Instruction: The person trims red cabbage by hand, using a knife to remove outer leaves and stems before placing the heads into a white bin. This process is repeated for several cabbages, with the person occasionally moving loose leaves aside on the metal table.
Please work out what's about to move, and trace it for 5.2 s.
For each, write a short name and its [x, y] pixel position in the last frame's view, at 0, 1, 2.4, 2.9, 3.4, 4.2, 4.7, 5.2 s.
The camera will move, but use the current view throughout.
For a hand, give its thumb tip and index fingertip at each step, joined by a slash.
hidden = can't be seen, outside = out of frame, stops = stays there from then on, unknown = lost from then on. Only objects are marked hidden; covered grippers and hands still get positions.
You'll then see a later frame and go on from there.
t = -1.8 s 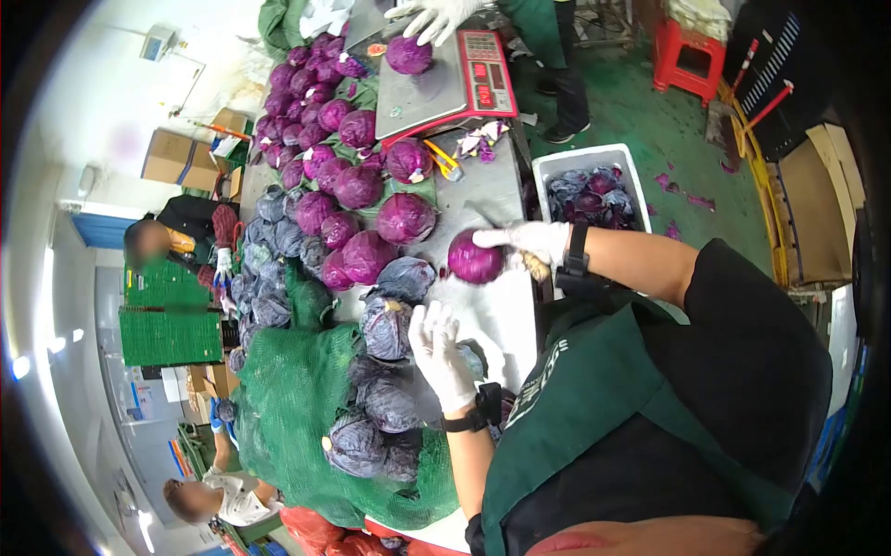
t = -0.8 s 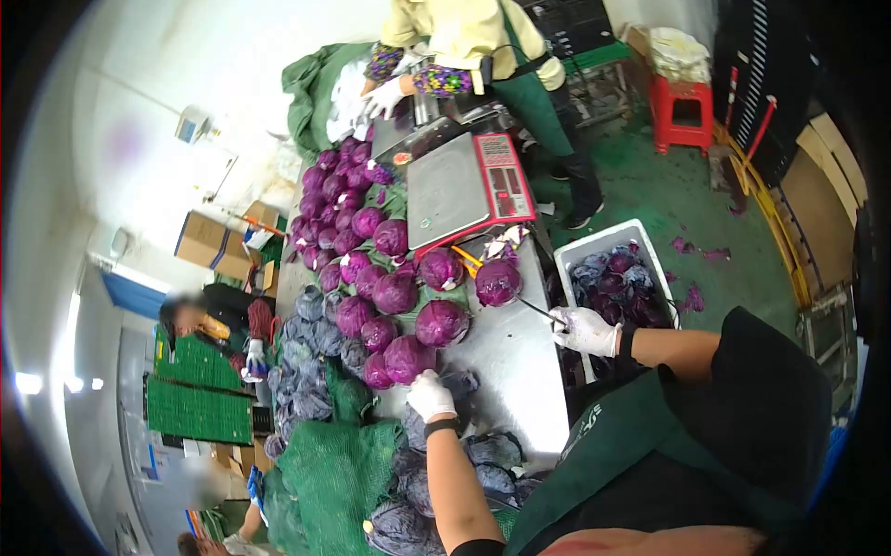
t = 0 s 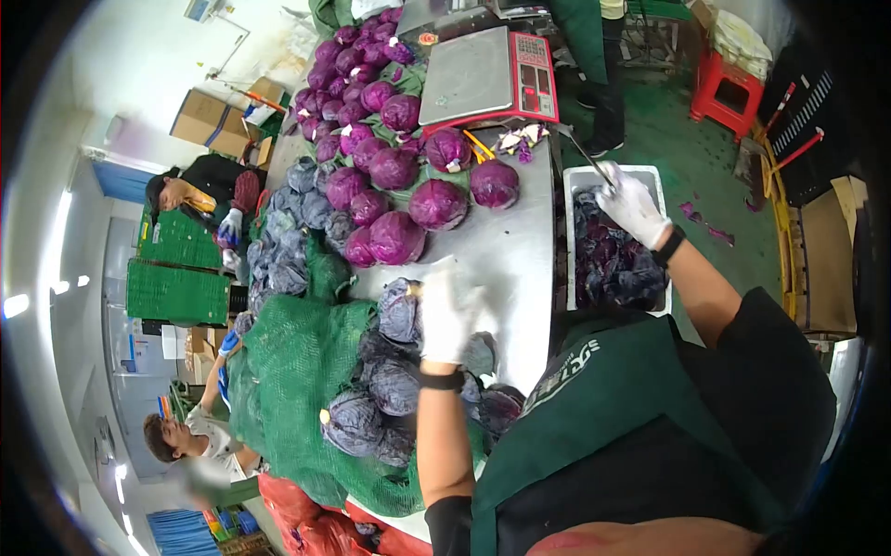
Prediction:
curved trimming knife: [590, 160] [507, 267] [539, 218] [582, 182] [508, 289] [493, 272] [550, 256] [510, 264]
red cabbage head: [401, 311] [468, 304] [510, 286] [486, 309] [486, 308] [504, 301] [504, 304] [513, 299]
left hand: [480, 296]/[453, 261] [482, 324]/[425, 303] [529, 298]/[489, 271] [506, 324]/[458, 294] [508, 321]/[460, 292] [522, 317]/[473, 285] [518, 322]/[477, 288] [524, 322]/[485, 284]
right hand: [599, 188]/[593, 175] [495, 306]/[486, 255] [542, 233]/[546, 229] [605, 218]/[601, 196] [531, 294]/[529, 289] [536, 288]/[537, 278] [557, 274]/[546, 262] [536, 277]/[520, 264]

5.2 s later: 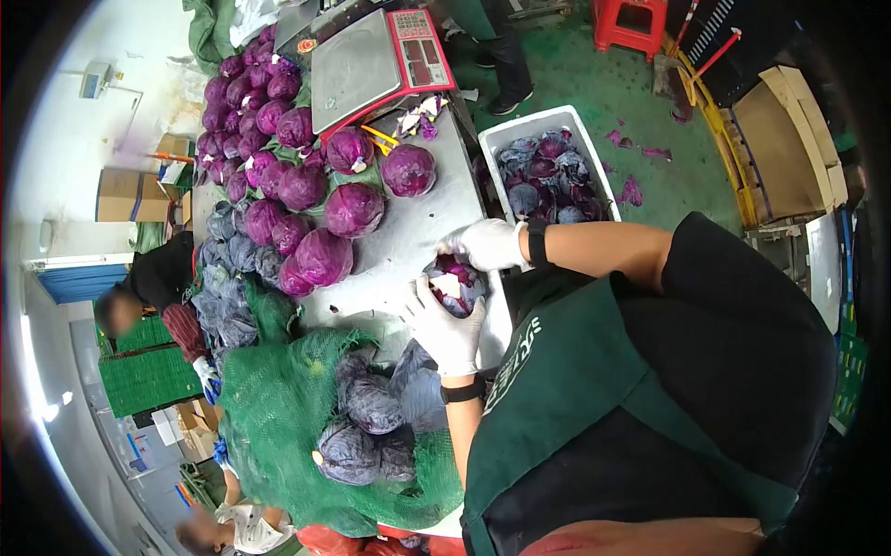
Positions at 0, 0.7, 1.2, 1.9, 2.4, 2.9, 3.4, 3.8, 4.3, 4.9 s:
curved trimming knife: [443, 247] [456, 255] [433, 264] [474, 211] [443, 267] [495, 196] [458, 281] [453, 273] [446, 212] [435, 242]
red cabbage head: [455, 284] [456, 281] [459, 278] [462, 299] [471, 290] [468, 296] [468, 288] [471, 282] [483, 279] [468, 277]
left hand: [475, 302]/[421, 277] [488, 298]/[423, 274] [487, 287]/[424, 270] [486, 323]/[429, 294] [488, 318]/[438, 280] [489, 317]/[429, 286] [495, 295]/[430, 280] [493, 288]/[435, 271] [506, 297]/[446, 276] [493, 297]/[437, 263]
right hand: [474, 252]/[454, 244] [484, 267]/[481, 259] [477, 249]/[458, 242] [480, 224]/[484, 218] [470, 272]/[466, 256] [508, 210]/[506, 196] [499, 270]/[489, 261] [485, 256]/[483, 248] [467, 214]/[465, 212] [466, 257]/[470, 246]

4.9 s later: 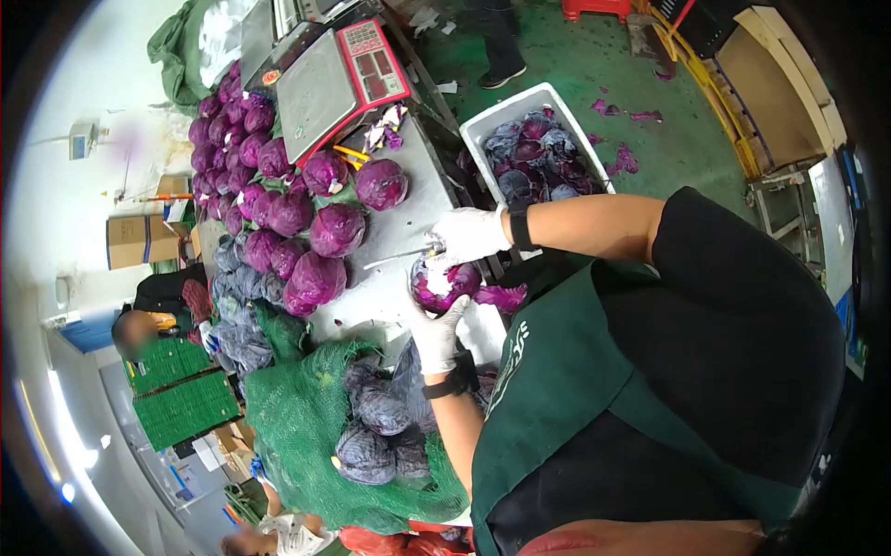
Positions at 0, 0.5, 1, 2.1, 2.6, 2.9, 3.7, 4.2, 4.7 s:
curved trimming knife: [406, 253] [446, 196] [420, 241] [434, 255] [449, 216] [419, 254] [407, 239] [367, 264] [440, 177]
red cabbage head: [444, 281] [434, 294] [433, 289] [433, 294] [431, 298] [426, 298] [446, 303] [439, 323] [406, 322]
left hand: [470, 297]/[413, 271] [443, 307]/[406, 289] [437, 301]/[401, 290] [457, 302]/[403, 289] [452, 305]/[400, 291] [445, 305]/[398, 293] [475, 321]/[415, 299] [423, 364]/[408, 321] [395, 346]/[386, 313]
right hand: [438, 262]/[442, 250] [468, 220]/[468, 218] [436, 269]/[443, 260] [443, 279]/[435, 260] [452, 221]/[458, 213] [448, 266]/[447, 259] [443, 261]/[441, 254] [404, 292]/[411, 283] [441, 202]/[436, 194]

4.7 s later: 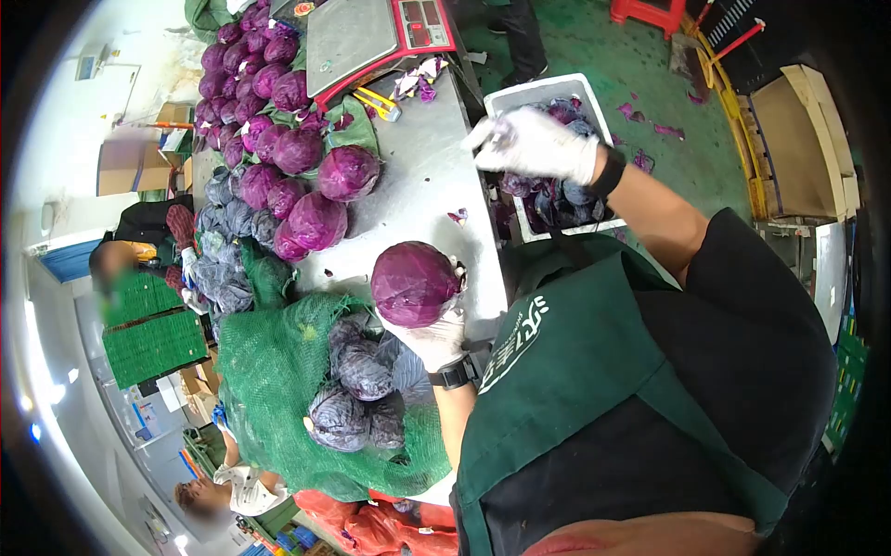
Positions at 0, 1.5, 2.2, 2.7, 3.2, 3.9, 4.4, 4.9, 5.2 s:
curved trimming knife: [484, 136] [419, 286] [432, 130] [391, 316] [416, 197] [426, 247] [401, 237] [461, 144] [418, 207]
red cabbage head: [415, 284] [442, 272] [449, 283] [451, 290] [430, 287] [417, 276] [410, 276] [422, 283] [425, 281]
left hand: [401, 308]/[391, 270] [450, 290]/[405, 259] [470, 321]/[395, 264] [480, 302]/[414, 265] [457, 326]/[378, 276] [411, 298]/[382, 272] [419, 280]/[372, 279] [375, 313]/[399, 272] [383, 313]/[395, 271]
right hand: [481, 162]/[476, 153] [465, 272]/[443, 237] [466, 161]/[472, 160] [446, 275]/[438, 262] [460, 212]/[462, 201] [441, 280]/[445, 243] [437, 266]/[445, 251] [481, 164]/[483, 136] [445, 232]/[452, 224]

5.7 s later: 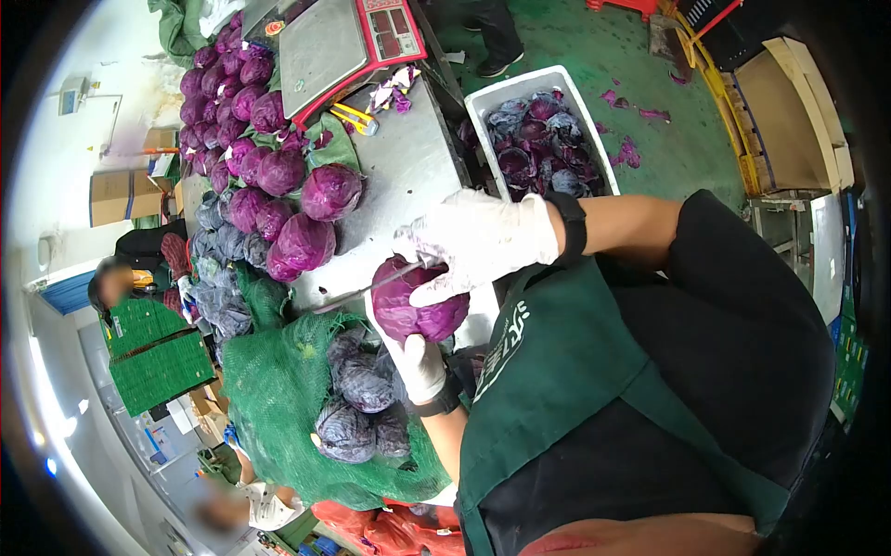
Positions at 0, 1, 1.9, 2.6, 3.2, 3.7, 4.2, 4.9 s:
curved trimming knife: [379, 284] [366, 190] [417, 261] [406, 236] [500, 133] [396, 235] [456, 215] [437, 217]
red cabbage head: [419, 297] [394, 292] [424, 260] [425, 246] [430, 277] [432, 294] [407, 288] [393, 290]
left hand: [414, 339]/[379, 288] [378, 328]/[375, 279] [458, 266]/[384, 261] [459, 246]/[392, 246] [454, 303]/[390, 272] [423, 330]/[389, 282] [383, 319]/[373, 280] [360, 318]/[368, 280]
right hand: [419, 291]/[425, 251] [389, 246]/[391, 246] [466, 253]/[436, 234] [437, 220]/[437, 213] [509, 166]/[501, 156] [450, 277]/[444, 257] [480, 257]/[455, 225] [502, 242]/[503, 215]

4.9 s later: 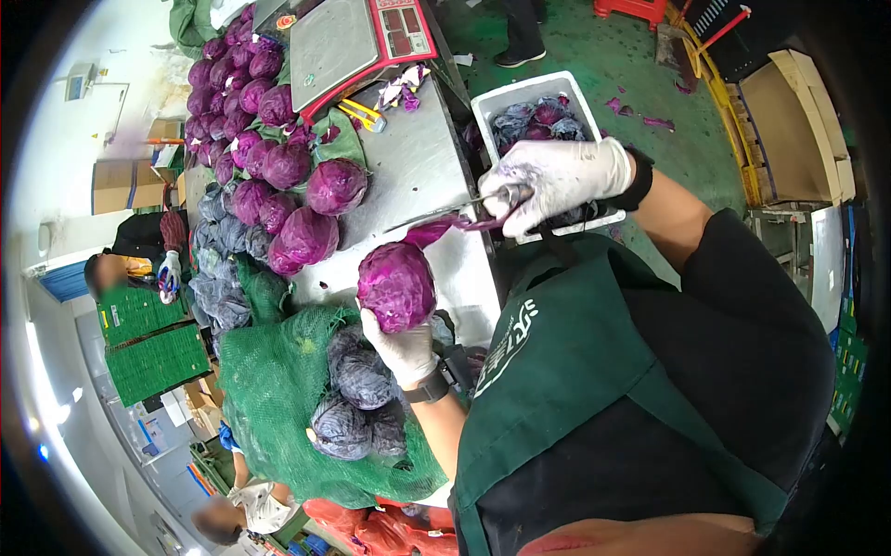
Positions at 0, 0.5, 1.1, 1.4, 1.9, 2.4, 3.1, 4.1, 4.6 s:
curved trimming knife: [445, 211] [409, 212] [442, 200] [458, 196] [394, 125] [313, 109] [331, 329] [349, 248] [359, 262]
red cabbage head: [397, 285] [410, 311] [430, 328] [428, 292] [372, 165] [308, 142] [315, 147] stops
untrimmed blue-grey cabbage: [365, 378] [365, 378] [365, 378] [365, 378] [365, 378] [365, 378] [366, 350] [409, 268] [401, 262]
left hand: [362, 311]/[372, 275] [361, 341]/[369, 292] [373, 328]/[407, 286] [376, 300]/[401, 263] [364, 380]/[350, 344] [407, 456]/[387, 453] [374, 377]/[356, 386] [437, 280]/[360, 266] [411, 282]/[368, 264]
right hand: [509, 238]/[511, 211] [442, 231]/[444, 222] [468, 217]/[447, 202] [464, 232]/[445, 191] [378, 140]/[394, 155] [301, 139]/[313, 118] [345, 350]/[341, 322] [378, 262]/[378, 242] [395, 283]/[367, 235]

